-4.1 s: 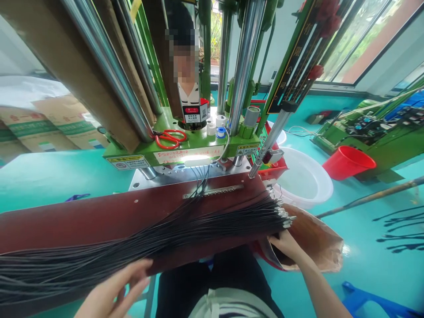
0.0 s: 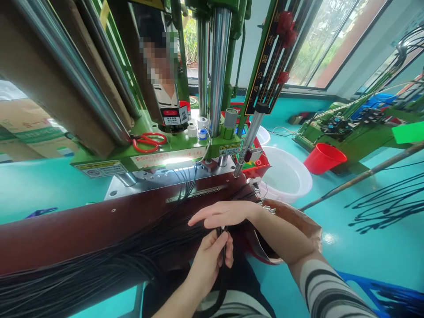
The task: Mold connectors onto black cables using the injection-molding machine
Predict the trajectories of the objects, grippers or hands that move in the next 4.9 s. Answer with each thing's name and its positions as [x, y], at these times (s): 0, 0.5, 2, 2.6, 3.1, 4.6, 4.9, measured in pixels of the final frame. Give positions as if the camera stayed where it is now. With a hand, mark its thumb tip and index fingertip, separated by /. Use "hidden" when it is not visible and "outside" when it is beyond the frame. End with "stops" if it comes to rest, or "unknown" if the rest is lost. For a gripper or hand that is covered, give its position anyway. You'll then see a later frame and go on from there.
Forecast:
bunch of black cables with connectors: [223, 256] [205, 236] [210, 237] [212, 242] [214, 240] [211, 243] [209, 240]
metal connector holder bar: [195, 193] [195, 193] [220, 197] [215, 197] [217, 197] [212, 200] [213, 201]
left hand: [227, 230]/[230, 240] [209, 215]/[212, 221] [218, 212]/[214, 219] [221, 216]/[217, 223] [222, 215]/[215, 220] [210, 206]/[206, 214] [202, 202]/[199, 207]
right hand: [205, 224]/[190, 226] [213, 192]/[206, 185] [233, 212]/[226, 204] [230, 215]/[223, 206] [232, 214]/[224, 206] [228, 219]/[222, 208] [228, 216]/[222, 210]

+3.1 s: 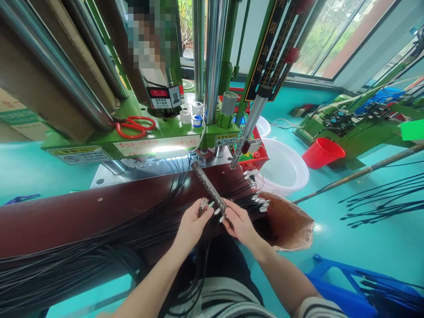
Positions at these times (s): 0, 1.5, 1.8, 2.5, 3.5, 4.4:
bunch of black cables with connectors: [205, 234] [202, 236] [200, 234] [199, 237] [199, 234] [215, 220]
metal connector holder bar: [211, 189] [206, 193] [207, 193] [204, 197] [202, 198] [220, 189]
left hand: [215, 208]/[207, 213] [203, 199]/[198, 207] [194, 195]/[192, 200] [194, 195]/[192, 205] [187, 197]/[181, 209] [180, 202]/[180, 191]
right hand: [226, 208]/[218, 199] [222, 212]/[216, 201] [222, 210]/[216, 202] [220, 214]/[213, 204] [218, 213]/[212, 205] [236, 202]/[231, 196]

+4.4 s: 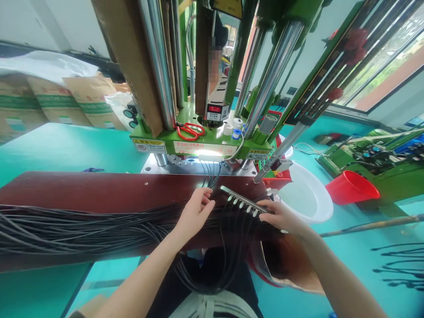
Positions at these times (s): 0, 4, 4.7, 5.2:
bunch of black cables with connectors: [237, 228] [219, 203] stops
bunch of black cables with connectors: [211, 178] [211, 178] [211, 178] [211, 167]
metal connector holder bar: [244, 200] [222, 178] stops
left hand: [213, 202]/[212, 193] [199, 175]/[199, 174] [200, 162]/[199, 160] [207, 160]/[208, 158]
right hand: [261, 215]/[255, 209] [214, 151]/[212, 151] [287, 203]/[281, 199] unknown

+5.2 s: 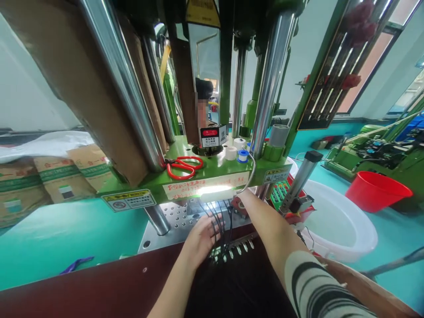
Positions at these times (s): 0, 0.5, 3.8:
bunch of black cables with connectors: [221, 228] [229, 238] [117, 245]
left hand: [213, 218]/[214, 213] [224, 225]/[228, 217] unknown

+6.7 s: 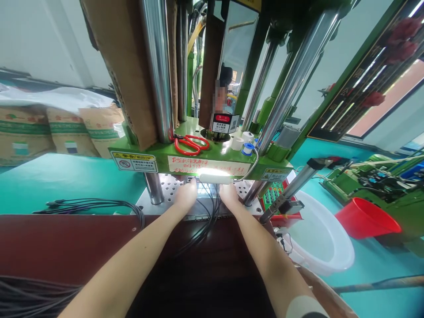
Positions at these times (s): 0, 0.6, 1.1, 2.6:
left hand: [192, 189]/[194, 184] [202, 186]/[202, 184] [206, 183]/[206, 183] [207, 188]/[206, 181]
right hand: [222, 185]/[221, 188] [217, 183]/[217, 180] [217, 180]/[216, 181] [214, 183]/[214, 185]

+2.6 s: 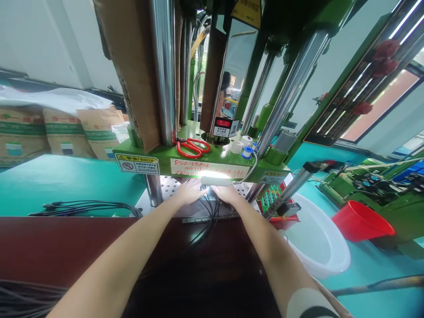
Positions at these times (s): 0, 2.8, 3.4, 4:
bunch of black cables with connectors: [212, 212] [209, 224] stops
right hand: [213, 185]/[213, 188] [273, 303]/[269, 290] [271, 303]/[271, 282] [271, 302]/[272, 280]

